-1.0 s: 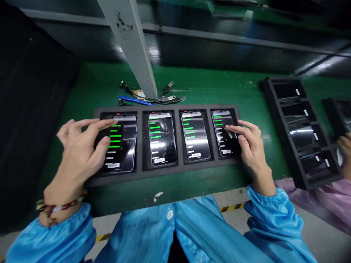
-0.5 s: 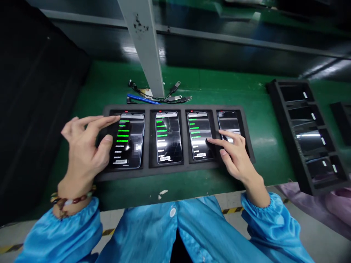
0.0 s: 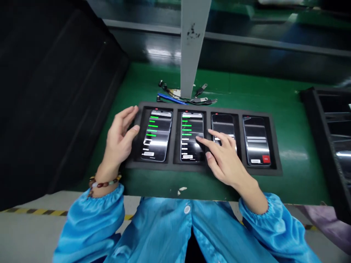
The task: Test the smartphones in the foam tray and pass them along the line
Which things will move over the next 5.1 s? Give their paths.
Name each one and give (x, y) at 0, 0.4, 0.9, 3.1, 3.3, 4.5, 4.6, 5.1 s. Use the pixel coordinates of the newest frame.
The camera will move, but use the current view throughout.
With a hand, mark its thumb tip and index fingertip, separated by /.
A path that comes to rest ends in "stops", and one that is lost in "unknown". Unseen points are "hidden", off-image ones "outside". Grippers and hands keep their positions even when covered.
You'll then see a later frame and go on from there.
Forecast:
left hand: (142, 127)/(135, 108) (150, 139)/(137, 109) (147, 130)/(139, 109) (148, 136)/(148, 122) (185, 147)/(184, 135) (180, 146)/(178, 128) (165, 142)/(159, 124) (151, 149)/(136, 127)
right hand: (209, 153)/(198, 139) (266, 144)/(254, 130) (270, 146)/(257, 138) (228, 140)/(243, 113) (212, 137)/(220, 110) (267, 171)/(260, 161) (252, 171)/(244, 158) (229, 162)/(219, 146)

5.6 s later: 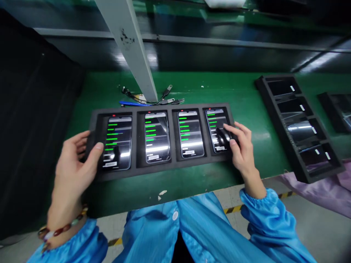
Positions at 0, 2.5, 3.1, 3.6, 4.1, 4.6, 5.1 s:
left hand: (105, 144)/(87, 132) (114, 137)/(89, 117) (115, 133)/(94, 116) (137, 130)/(125, 109) (150, 131)/(148, 111) (149, 130)/(152, 118) (99, 129)/(70, 113)

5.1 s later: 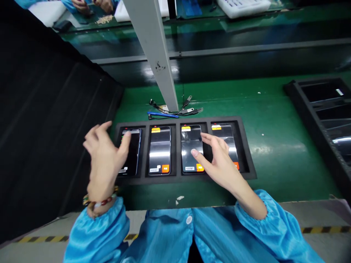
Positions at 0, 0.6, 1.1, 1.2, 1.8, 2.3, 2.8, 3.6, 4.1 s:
black foam tray with four lit smartphones: (178, 150) (178, 150) (181, 147) (186, 145) stops
left hand: (132, 135)/(114, 122) (119, 146)/(102, 134) (120, 142)/(115, 132) (124, 141)/(119, 132) (131, 140)/(133, 138) (130, 140)/(134, 138) (148, 147)/(152, 141) (192, 138)/(198, 135) (154, 140)/(158, 128)
right hand: (193, 151)/(199, 137) (222, 141)/(228, 132) (241, 134)/(240, 124) (250, 132)/(248, 121) (253, 140)/(240, 131) (254, 138)/(238, 136) (254, 139)/(238, 135) (250, 150)/(236, 145) (223, 163)/(212, 154)

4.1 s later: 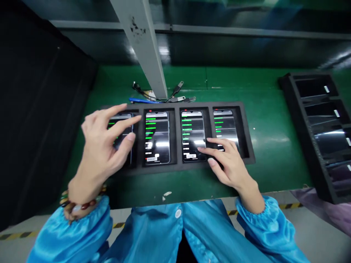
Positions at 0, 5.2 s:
left hand: (135, 133)/(140, 118) (83, 121)/(81, 122)
right hand: (214, 159)/(203, 150) (254, 106)/(243, 123)

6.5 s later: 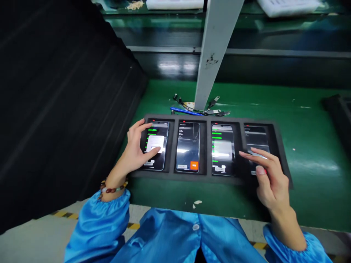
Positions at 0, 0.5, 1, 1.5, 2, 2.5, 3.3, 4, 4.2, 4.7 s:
left hand: (159, 147)/(151, 125) (155, 140)/(151, 126) (149, 137)/(148, 125) (149, 136)/(147, 125) (147, 135)/(147, 126) (160, 146)/(163, 136) (176, 153)/(183, 148) (163, 145)/(165, 142) (161, 146)/(163, 142) (138, 128)/(135, 118)
right hand: (258, 168)/(246, 156) (286, 159)/(273, 150) (286, 157)/(273, 146) (285, 156)/(275, 144) (284, 157)/(276, 144) (282, 158)/(273, 144) (288, 162)/(272, 154) (282, 158)/(266, 149) (288, 165)/(268, 158) (298, 158)/(285, 148)

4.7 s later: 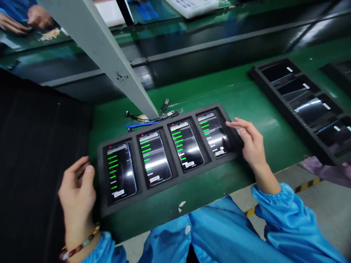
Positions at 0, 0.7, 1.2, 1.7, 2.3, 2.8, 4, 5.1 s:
left hand: (90, 164)/(86, 155) (122, 169)/(127, 157) (126, 175)/(135, 166) (155, 168)/(163, 155) (166, 153)/(175, 141) (105, 173)/(96, 160) (96, 125)/(109, 135) (86, 178)/(108, 170)
right hand: (239, 128)/(230, 124) (230, 137)/(220, 131) (228, 143)/(219, 138) (228, 142)/(220, 137) (227, 142)/(219, 138) (193, 164)/(179, 160) (215, 88)/(209, 96) (231, 137)/(221, 131)

